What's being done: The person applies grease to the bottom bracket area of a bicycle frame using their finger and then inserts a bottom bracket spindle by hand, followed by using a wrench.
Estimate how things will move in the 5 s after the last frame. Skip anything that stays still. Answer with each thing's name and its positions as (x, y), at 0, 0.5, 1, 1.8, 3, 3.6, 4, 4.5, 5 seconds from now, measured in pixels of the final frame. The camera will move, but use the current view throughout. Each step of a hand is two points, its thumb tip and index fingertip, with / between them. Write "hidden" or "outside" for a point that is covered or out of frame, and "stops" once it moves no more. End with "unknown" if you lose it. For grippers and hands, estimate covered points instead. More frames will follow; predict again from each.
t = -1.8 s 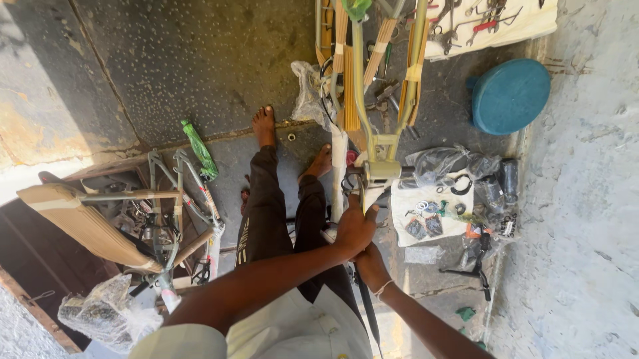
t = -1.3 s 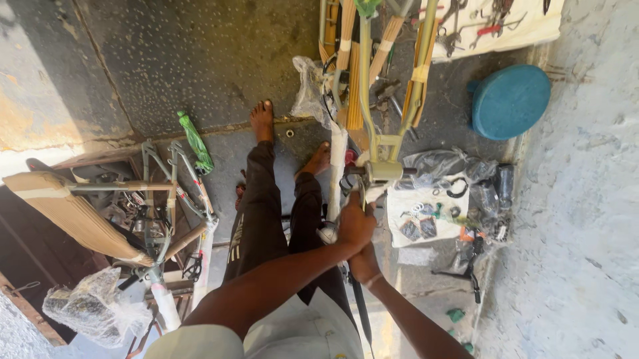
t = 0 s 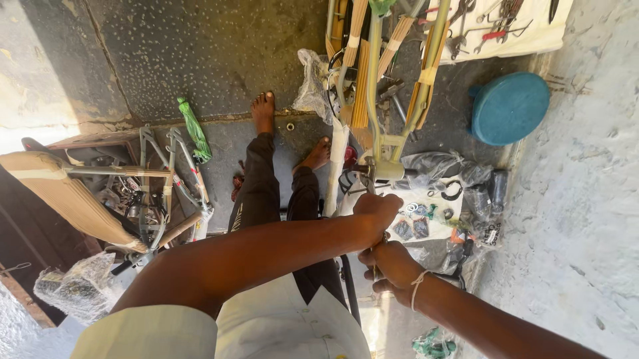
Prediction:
long metal slip-joint pliers: (372, 211) (359, 209) (372, 213) (370, 209) (358, 210) (359, 204) stops
left hand: (395, 203)/(388, 217) (368, 208)/(363, 201) (387, 211)/(384, 219) (383, 208)/(379, 211) (342, 176)/(337, 191) (364, 167)/(355, 168) (361, 164)/(351, 169) (354, 168)/(349, 157) (361, 170)/(359, 163)
right hand: (365, 258)/(364, 258) (337, 244)/(341, 239) (358, 257)/(362, 261) (364, 250)/(360, 252) (344, 227)/(344, 224) (344, 224)/(343, 221) stops

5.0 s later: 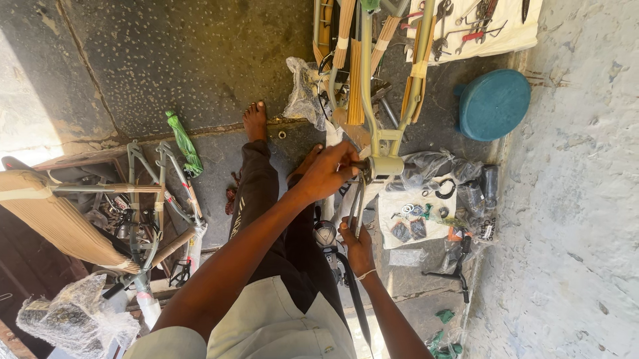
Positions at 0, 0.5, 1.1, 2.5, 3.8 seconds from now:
long metal slip-joint pliers: (357, 204) (359, 204) (358, 206) (381, 236) (355, 213)
left hand: (359, 169)/(356, 163) (358, 165)/(352, 165) (351, 183)/(358, 179) (371, 217)/(375, 213) (365, 222)/(360, 209)
right hand: (344, 223)/(343, 221) (343, 224)/(342, 221) (344, 232)/(351, 214) (398, 289)/(388, 263) (351, 268)/(349, 269)

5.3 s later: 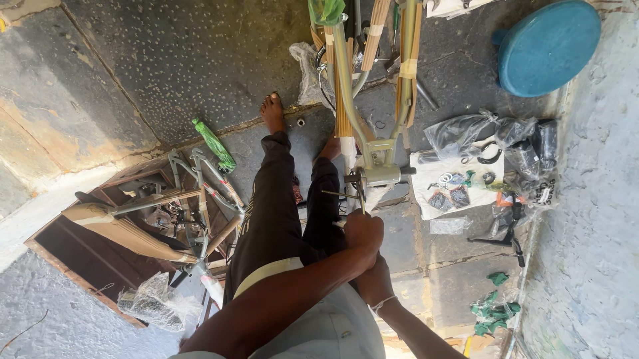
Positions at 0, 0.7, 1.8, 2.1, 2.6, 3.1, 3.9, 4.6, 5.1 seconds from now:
long metal slip-joint pliers: (362, 208) (362, 210) (360, 216) (360, 224) (348, 212) (355, 203) (364, 199) stops
left hand: (371, 225)/(372, 221) (390, 222)/(373, 230) (392, 222)/(380, 231) (381, 238)/(374, 242) (360, 222)/(360, 221) (327, 186)/(324, 183) (352, 166)/(343, 177) stops
right hand: (354, 262)/(359, 255) (352, 277)/(360, 269) (346, 281)/(352, 276) (350, 286)/(354, 287) (338, 258)/(347, 247) (344, 225)/(352, 217) (353, 224)/(359, 219) stops

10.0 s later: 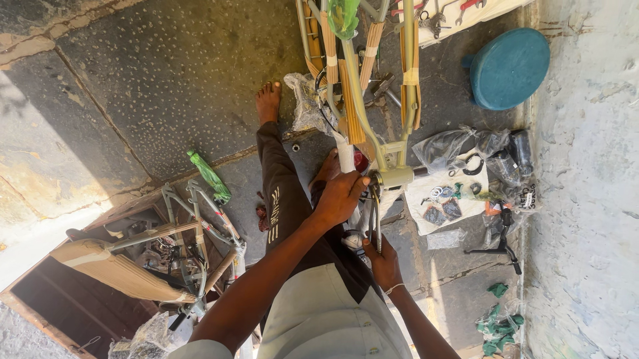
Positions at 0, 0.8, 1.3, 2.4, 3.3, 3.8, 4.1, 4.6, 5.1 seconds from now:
long metal slip-joint pliers: (374, 213) (375, 215) (375, 215) (370, 216) (385, 223) (378, 227) (372, 229) (363, 232) (269, 221)
left hand: (367, 179)/(361, 188) (372, 189)/(364, 178) (365, 184)/(358, 188) (367, 187)/(361, 181) (400, 211)/(395, 220) (404, 230)/(396, 239) (390, 242)/(386, 243) (341, 203)/(347, 207) (261, 185)/(270, 197)
right hand: (365, 239)/(368, 235) (366, 239)/(369, 234) (365, 240)/(367, 236) (363, 240)/(364, 236) (385, 277)/(386, 273) (384, 289)/(378, 293) (378, 291)/(375, 292) (358, 278)/(362, 248) (249, 271)/(266, 249)

